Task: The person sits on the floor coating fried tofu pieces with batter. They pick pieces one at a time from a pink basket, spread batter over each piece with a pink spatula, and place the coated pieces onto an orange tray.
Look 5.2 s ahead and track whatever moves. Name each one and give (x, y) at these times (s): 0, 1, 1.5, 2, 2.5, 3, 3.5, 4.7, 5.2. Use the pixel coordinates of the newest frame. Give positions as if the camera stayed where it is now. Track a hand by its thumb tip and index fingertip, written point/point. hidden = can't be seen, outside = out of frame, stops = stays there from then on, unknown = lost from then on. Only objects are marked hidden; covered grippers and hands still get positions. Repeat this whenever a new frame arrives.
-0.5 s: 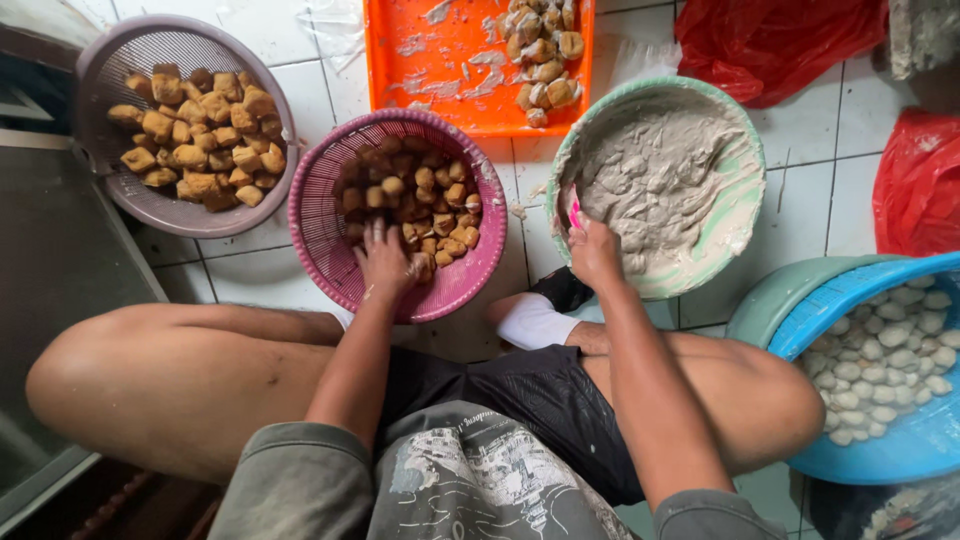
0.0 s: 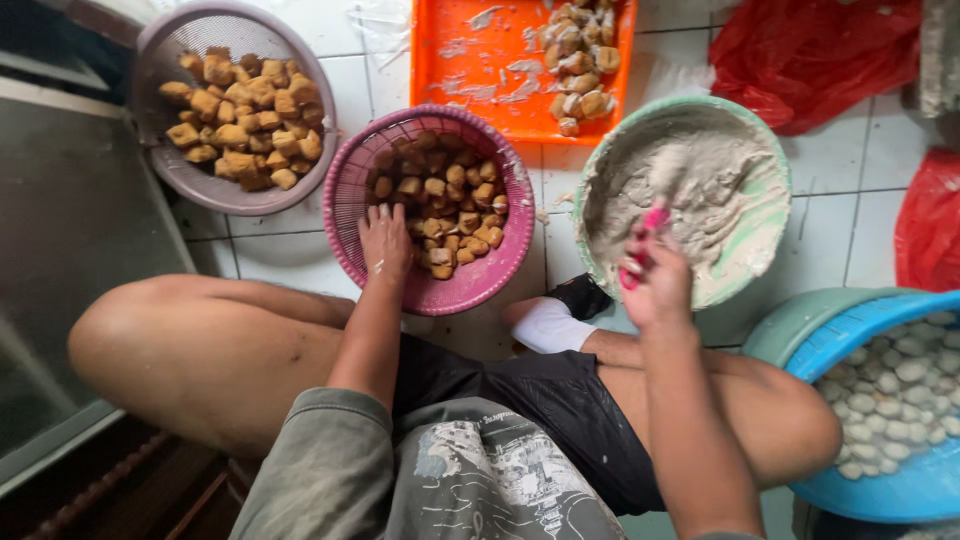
pink spatula: (654, 219) (743, 237) (743, 237) (693, 236) (716, 231) (718, 233) (697, 239) (792, 260) (789, 253)
fried tofu piece: hidden (649, 266) (650, 263) (647, 187) (672, 208) (652, 184) (683, 189) (529, 94) (529, 94)
left hand: (399, 227)/(398, 210) (648, 262)/(643, 254) (657, 258)/(652, 262) (654, 189)/(647, 189) (676, 239)/(690, 184) (651, 201)/(661, 167) (700, 210)/(707, 177) (440, 244)/(426, 231) (576, 242)/(571, 228)
right hand: (652, 233)/(649, 217) (671, 259)/(694, 253) (670, 260)/(692, 253) (694, 261)/(655, 257) (722, 254)/(722, 238) (732, 264)/(747, 252) (704, 270)/(693, 255) (776, 263)/(765, 260) (799, 247)/(783, 251)

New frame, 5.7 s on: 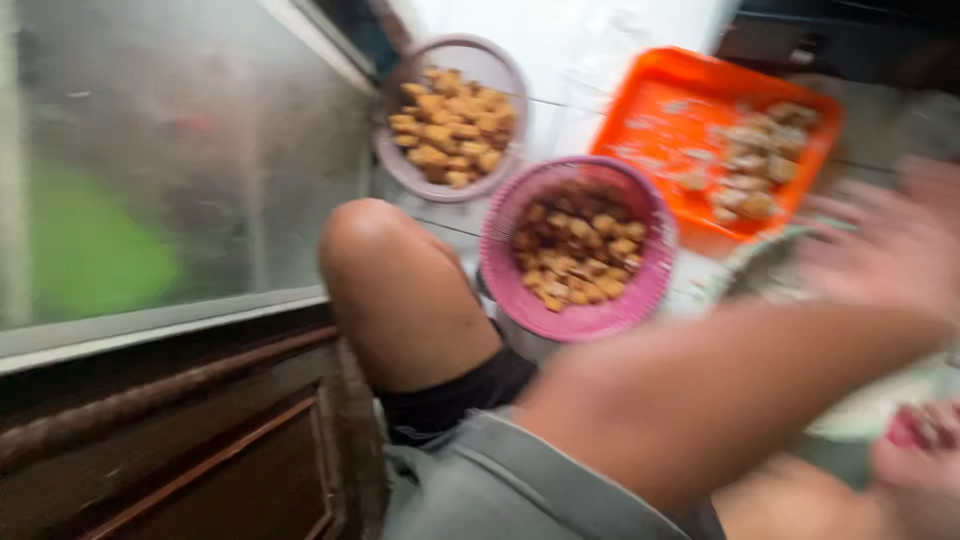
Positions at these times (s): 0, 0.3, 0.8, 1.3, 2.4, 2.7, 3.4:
pink spatula: (918, 429) outside (760, 358) (733, 336) outside outside (919, 363)
fried tofu piece: hidden hidden hidden hidden (844, 376) (854, 410) (903, 318)
left hand: (781, 256)/(761, 234) (567, 257)/(560, 246) (582, 285)/(571, 270) (579, 299)/(577, 277) (860, 387)/(890, 371) (856, 423)/(874, 415) (881, 337)/(921, 257)
right hand: outside outside (755, 385)/(762, 367) (719, 346)/(706, 340) (878, 406)/(922, 398) (893, 436)/(923, 428) (908, 394)/(922, 365)

